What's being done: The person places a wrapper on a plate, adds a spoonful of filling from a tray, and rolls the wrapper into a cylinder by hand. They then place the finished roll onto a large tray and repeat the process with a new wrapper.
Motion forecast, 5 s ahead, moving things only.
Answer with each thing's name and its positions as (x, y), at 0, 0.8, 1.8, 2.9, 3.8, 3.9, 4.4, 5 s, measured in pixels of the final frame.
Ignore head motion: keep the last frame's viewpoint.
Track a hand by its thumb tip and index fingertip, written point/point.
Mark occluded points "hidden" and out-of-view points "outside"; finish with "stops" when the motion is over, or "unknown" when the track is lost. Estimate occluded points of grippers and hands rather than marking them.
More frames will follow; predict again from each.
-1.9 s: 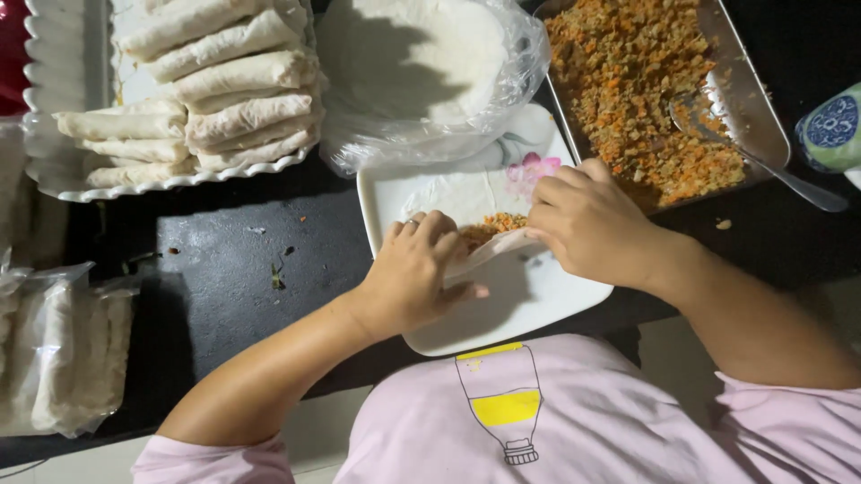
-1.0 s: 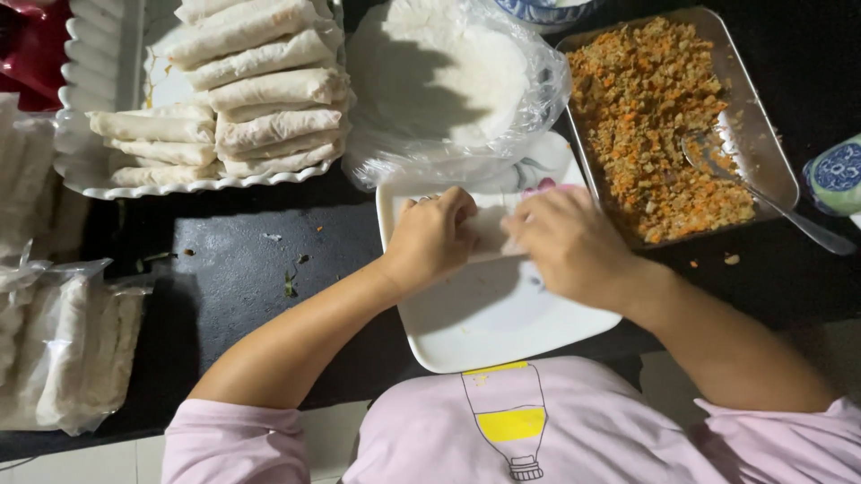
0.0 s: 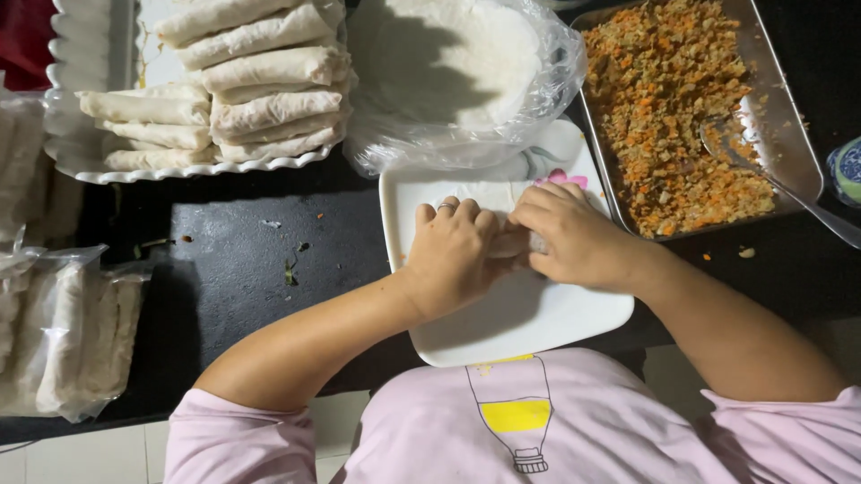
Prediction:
spring roll wrapper with filling: (506, 243) (506, 248) (507, 249) (497, 242) (450, 243) (450, 242) (455, 234) (475, 234)
left hand: (514, 266)/(490, 229) (494, 281)/(483, 238) (494, 274)/(484, 252) (494, 252)/(477, 249) (447, 249)/(419, 217) (439, 249)/(421, 223) (463, 254)/(438, 214) (464, 241)/(456, 211)
right hand: (529, 257)/(516, 228) (528, 269)/(524, 237) (526, 270)/(528, 245) (518, 253)/(515, 246) (506, 255)/(473, 255) (507, 256)/(467, 253) (507, 256)/(475, 259) (521, 265)/(496, 256)

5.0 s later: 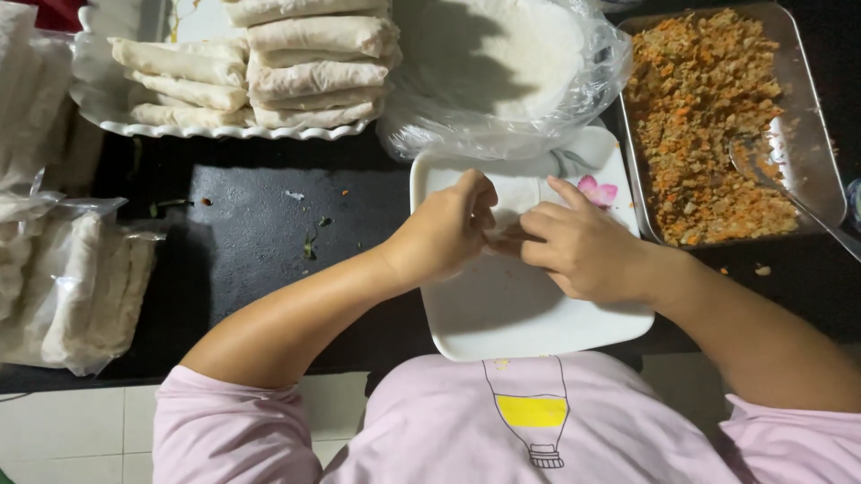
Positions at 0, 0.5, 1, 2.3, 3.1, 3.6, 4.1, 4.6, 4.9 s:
spring roll wrapper with filling: (503, 231) (514, 229) (552, 223) (533, 228) (524, 229) (520, 239) (520, 236) stops
left hand: (493, 238)/(487, 206) (480, 258)/(495, 247) (524, 284)/(548, 230) (488, 260)/(496, 247) (481, 285)/(503, 241) (475, 258)/(493, 238) (467, 245)/(486, 240) (466, 249)/(476, 229) (476, 261)/(487, 230)
right hand: (546, 266)/(522, 255) (555, 267)/(519, 256) (615, 248)/(614, 237) (576, 242)/(578, 237) (552, 256)/(546, 236) (569, 250)/(555, 240) (569, 231)/(562, 228) (577, 247)/(565, 233) (576, 247)/(562, 226)

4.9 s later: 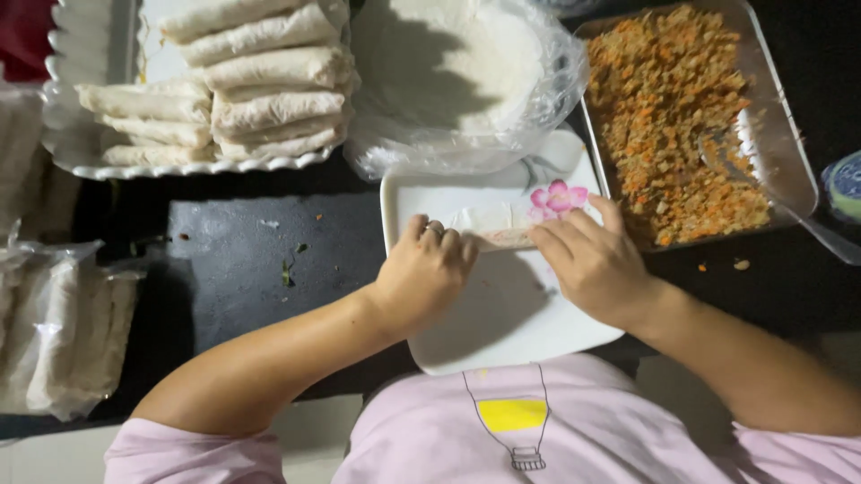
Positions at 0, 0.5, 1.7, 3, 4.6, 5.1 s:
left hand: (454, 269)/(462, 238) (473, 279)/(483, 234) (474, 282)/(487, 235) (477, 292)/(488, 238) (481, 295)/(482, 243) (480, 294)/(482, 246)
right hand: (549, 248)/(534, 228) (540, 245)/(534, 233) outside unknown

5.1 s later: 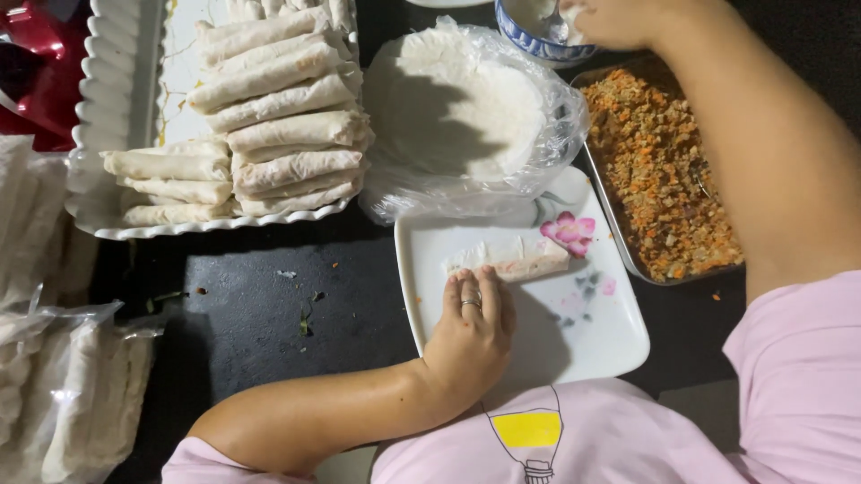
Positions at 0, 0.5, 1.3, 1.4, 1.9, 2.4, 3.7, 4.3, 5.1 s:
spring roll wrapper with filling: (509, 262) (509, 260) (504, 263) (504, 261) (469, 258) (472, 260) (510, 257) stops
right hand: (574, 22)/(570, 24) (605, 30)/(581, 42) (534, 245)/(479, 219) (524, 248)/(478, 218) (482, 265)/(427, 230) (488, 264)/(437, 228) (574, 221)/(536, 188) (550, 264)/(527, 206) (562, 251)/(531, 186)

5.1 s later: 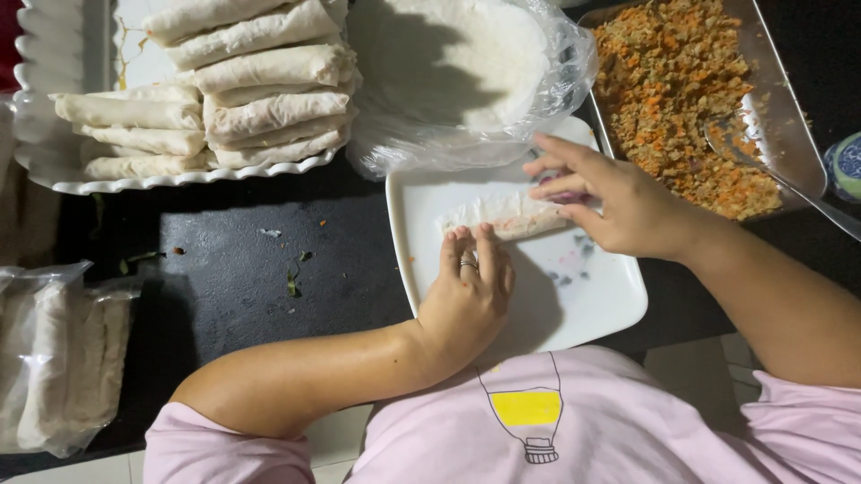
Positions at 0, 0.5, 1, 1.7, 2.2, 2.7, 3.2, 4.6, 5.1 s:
spring roll wrapper with filling: (506, 219) (505, 218) (507, 220) (505, 220) (507, 218) (503, 206) (496, 193) (462, 163) (393, 114)
left hand: (493, 287)/(495, 244) (491, 286)/(495, 242) (482, 272)/(493, 226) (488, 243)/(493, 226) (491, 234)/(492, 223) (479, 200)/(476, 196) (480, 211)/(465, 199) (418, 179)/(421, 160) outside
right hand: (562, 213)/(533, 140) (569, 217)/(550, 146) (543, 218)/(523, 169) (543, 217)/(524, 192) (538, 232)/(529, 216) (542, 200)/(535, 195) (531, 211)/(520, 184) (539, 233)/(537, 207) (567, 205)/(557, 191)

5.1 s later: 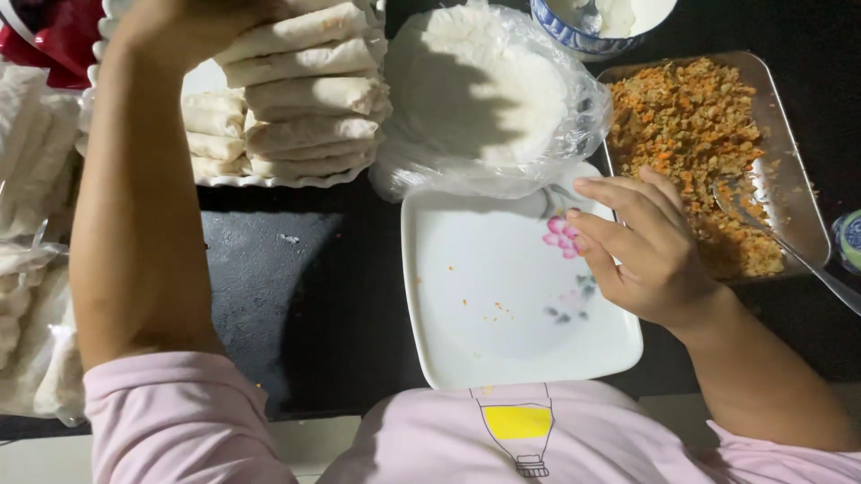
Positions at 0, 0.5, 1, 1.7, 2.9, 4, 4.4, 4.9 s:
spring roll wrapper with filling: (433, 136) (368, 79) (290, 12) stops
thin round white wrapper: (478, 91) (478, 91) (468, 89) (558, 116) (621, 181) (642, 153) (564, 218) (602, 161)
right hand: (582, 233)/(573, 219) (586, 212)/(578, 199) (566, 223)/(563, 209) (584, 233)/(587, 180) (654, 194)/(629, 189) (663, 198)/(660, 176) (632, 241)/(588, 176) (682, 173)/(649, 148)

